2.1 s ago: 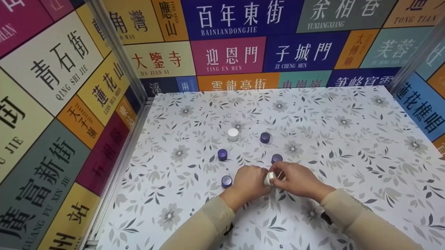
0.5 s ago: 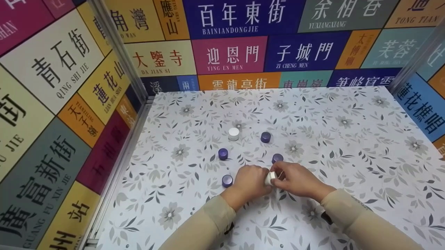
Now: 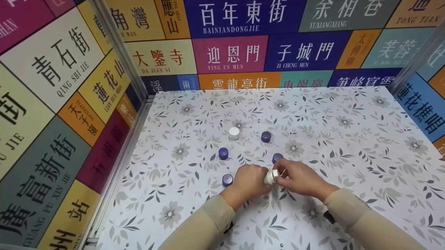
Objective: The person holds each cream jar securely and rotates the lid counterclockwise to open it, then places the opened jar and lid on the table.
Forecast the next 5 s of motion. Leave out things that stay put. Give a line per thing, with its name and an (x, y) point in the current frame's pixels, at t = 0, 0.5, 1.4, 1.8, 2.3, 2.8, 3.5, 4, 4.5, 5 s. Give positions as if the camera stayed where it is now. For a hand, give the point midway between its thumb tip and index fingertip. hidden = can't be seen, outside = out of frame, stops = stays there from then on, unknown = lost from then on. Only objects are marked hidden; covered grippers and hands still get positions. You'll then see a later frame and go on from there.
silvery white jar lid: (275, 175) (281, 174) (280, 177) (283, 177) stops
right hand: (278, 172) (283, 171) (286, 175) (287, 174) (288, 177) stops

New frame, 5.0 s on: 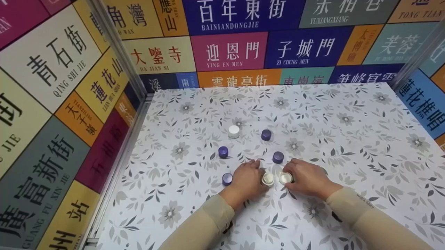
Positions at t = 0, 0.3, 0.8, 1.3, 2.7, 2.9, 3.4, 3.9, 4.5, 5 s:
purple cream jar with lid: (278, 157) (278, 157) (278, 157) (278, 157) (278, 157) (276, 156) (267, 155) stops
left hand: (269, 176) (268, 176) (261, 163) (272, 154) (278, 157) (277, 156) (268, 155) stops
right hand: (289, 176) (290, 176) (289, 176) (290, 176) (291, 176) (291, 176) (290, 175) (290, 174) (277, 155) (272, 151)

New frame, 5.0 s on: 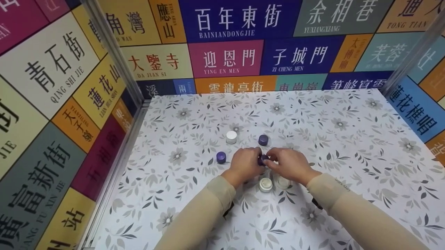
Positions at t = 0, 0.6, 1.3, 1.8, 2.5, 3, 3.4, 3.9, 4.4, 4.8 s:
left hand: (265, 159) (265, 161) (269, 163) stops

